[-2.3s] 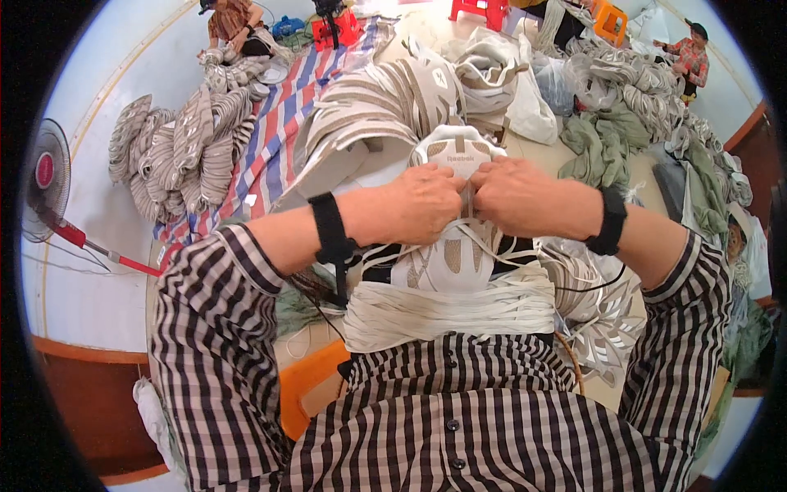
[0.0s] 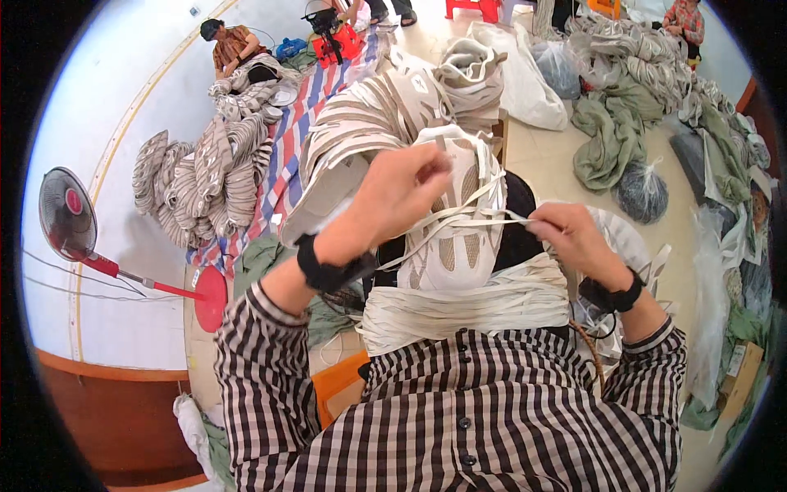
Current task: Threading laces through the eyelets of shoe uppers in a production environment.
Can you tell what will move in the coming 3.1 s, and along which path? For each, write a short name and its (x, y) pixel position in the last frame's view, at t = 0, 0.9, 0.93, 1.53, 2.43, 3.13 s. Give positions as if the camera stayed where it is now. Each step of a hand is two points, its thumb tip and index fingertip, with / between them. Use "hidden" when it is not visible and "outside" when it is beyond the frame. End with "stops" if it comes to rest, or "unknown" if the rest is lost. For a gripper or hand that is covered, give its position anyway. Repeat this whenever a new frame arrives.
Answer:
flat white shoelace: (470, 216) (461, 213) (460, 212) (429, 220) (445, 220) (454, 215)
left hand: (445, 177)/(442, 171) (418, 213)/(416, 207) (410, 215)/(408, 209) (228, 277)/(226, 276) (427, 246)/(424, 233) (438, 227)/(433, 219)
right hand: (534, 228)/(534, 225) (570, 178)/(574, 190) (572, 178)/(576, 190) (482, 209)/(488, 217) (472, 203)/(469, 192) (475, 197)/(473, 189)

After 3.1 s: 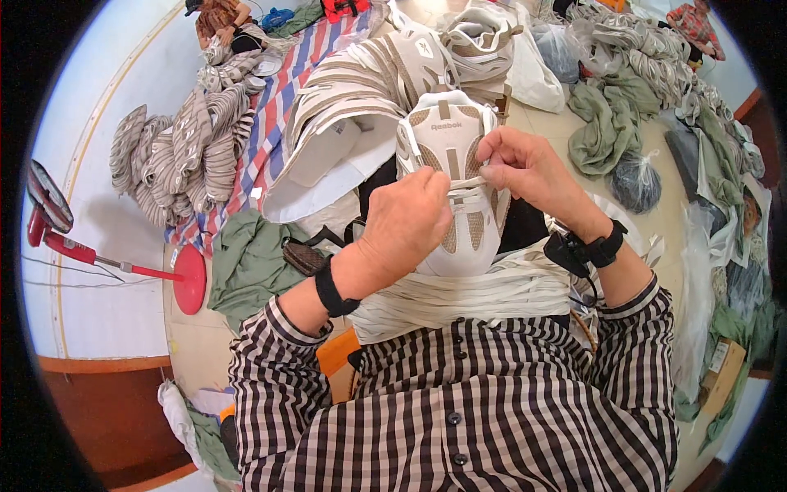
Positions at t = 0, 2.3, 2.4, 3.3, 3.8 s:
left hand: (444, 204)/(439, 196) (404, 168)/(402, 167) (406, 162)/(404, 161) (430, 161)/(428, 159) (446, 187)/(440, 188)

